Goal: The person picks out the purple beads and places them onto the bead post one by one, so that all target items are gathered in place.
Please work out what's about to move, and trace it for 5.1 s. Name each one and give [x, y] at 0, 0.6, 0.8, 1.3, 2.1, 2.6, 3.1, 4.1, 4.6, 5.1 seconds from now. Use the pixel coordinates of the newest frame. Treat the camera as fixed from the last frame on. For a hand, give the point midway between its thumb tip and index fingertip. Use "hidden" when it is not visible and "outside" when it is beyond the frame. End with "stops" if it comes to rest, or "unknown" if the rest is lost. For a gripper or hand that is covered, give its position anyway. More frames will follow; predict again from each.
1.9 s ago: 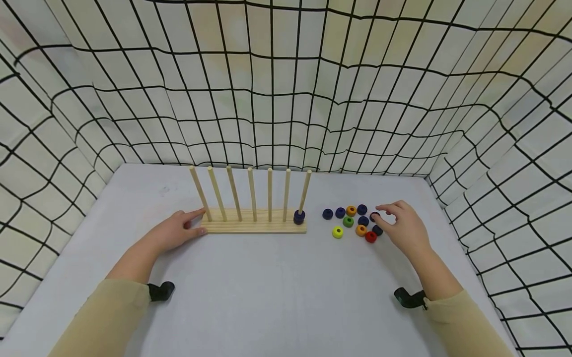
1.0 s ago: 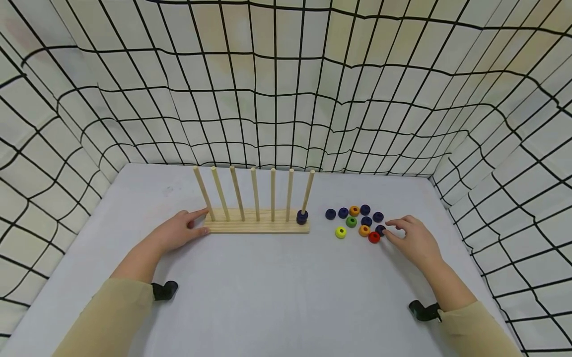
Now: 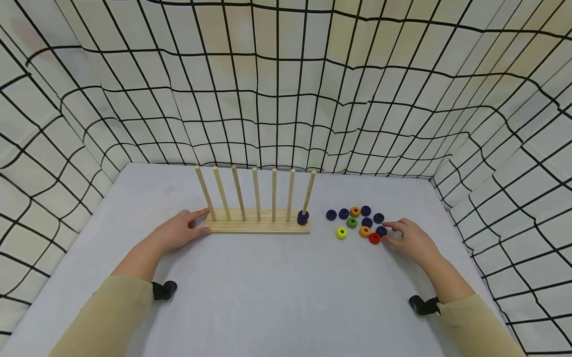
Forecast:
purple bead: [382, 231] [381, 231] [381, 231] [384, 229] [383, 226] [379, 222] [373, 218] [360, 213] [354, 209] [347, 206]
right hand: [371, 232] [370, 231] [370, 232] [371, 230] [372, 227] [366, 223] [360, 220] [348, 214] [341, 210] [336, 206]

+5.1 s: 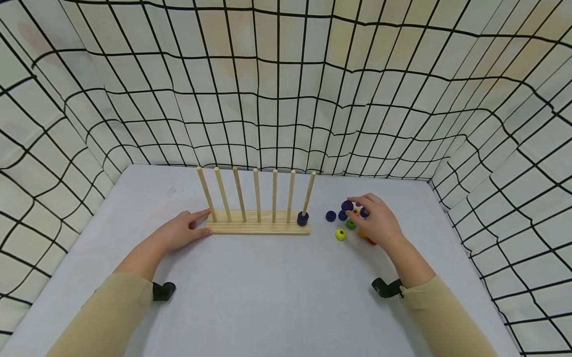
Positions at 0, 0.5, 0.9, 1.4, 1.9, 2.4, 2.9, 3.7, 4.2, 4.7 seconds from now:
purple bead: [347, 206] [342, 201] [339, 196] [335, 188] [331, 179] [326, 172] [319, 171] [315, 172] stops
right hand: [335, 207] [330, 202] [326, 197] [324, 189] [320, 180] [315, 172] [308, 172] [303, 172] stops

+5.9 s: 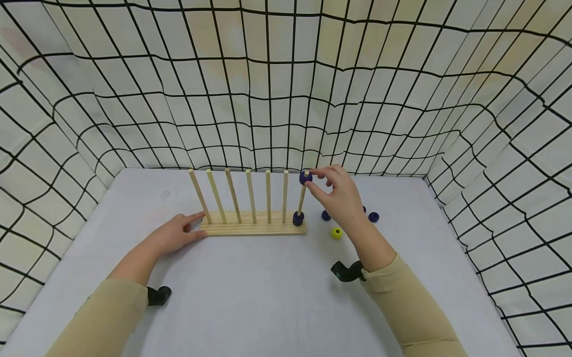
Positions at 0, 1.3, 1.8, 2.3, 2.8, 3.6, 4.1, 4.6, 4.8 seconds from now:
purple bead: [306, 178] [299, 213] stops
right hand: [296, 179] [308, 188] [323, 191] [341, 194] [356, 199] [368, 208] [367, 213] [365, 216] [363, 216]

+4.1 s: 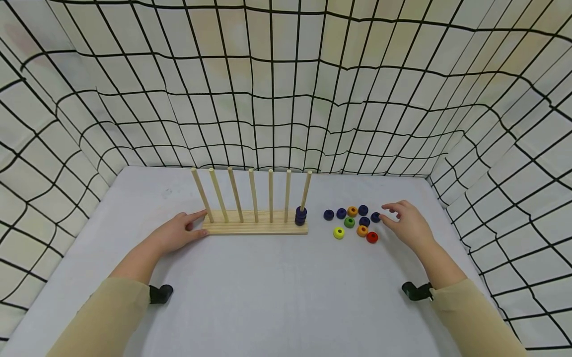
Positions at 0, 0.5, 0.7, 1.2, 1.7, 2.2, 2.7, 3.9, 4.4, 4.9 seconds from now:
purple bead: [375, 217] [375, 217] [375, 217] [375, 217] [376, 216] [376, 216] [377, 213] [369, 208] [362, 206] [353, 202]
right hand: [369, 213] [367, 216] [365, 216] [365, 217] [364, 218] [364, 218] [365, 216] [356, 210] [350, 207] [340, 204]

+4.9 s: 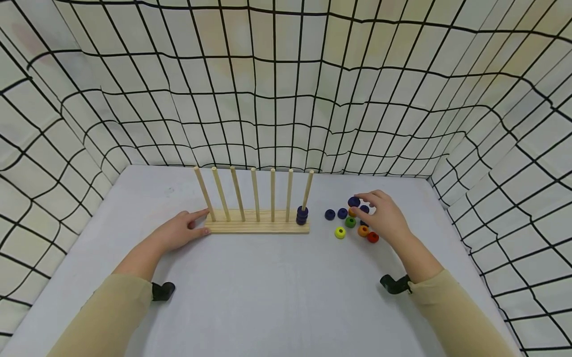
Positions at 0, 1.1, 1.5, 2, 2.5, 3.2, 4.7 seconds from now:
purple bead: [354, 201] [338, 192] [334, 185] [328, 177] [323, 171] [317, 169] [311, 173]
right hand: [341, 203] [325, 193] [321, 187] [316, 179] [310, 173] [305, 171] [299, 174]

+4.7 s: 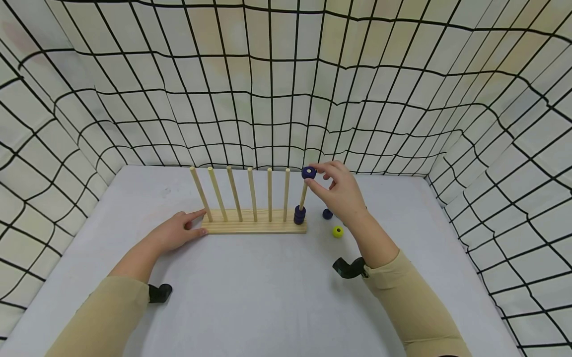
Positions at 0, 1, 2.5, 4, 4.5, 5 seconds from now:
purple bead: [308, 173] [309, 173] [301, 207] stops
right hand: [296, 174] [297, 175] [306, 181] [350, 203] [359, 211] [359, 217]

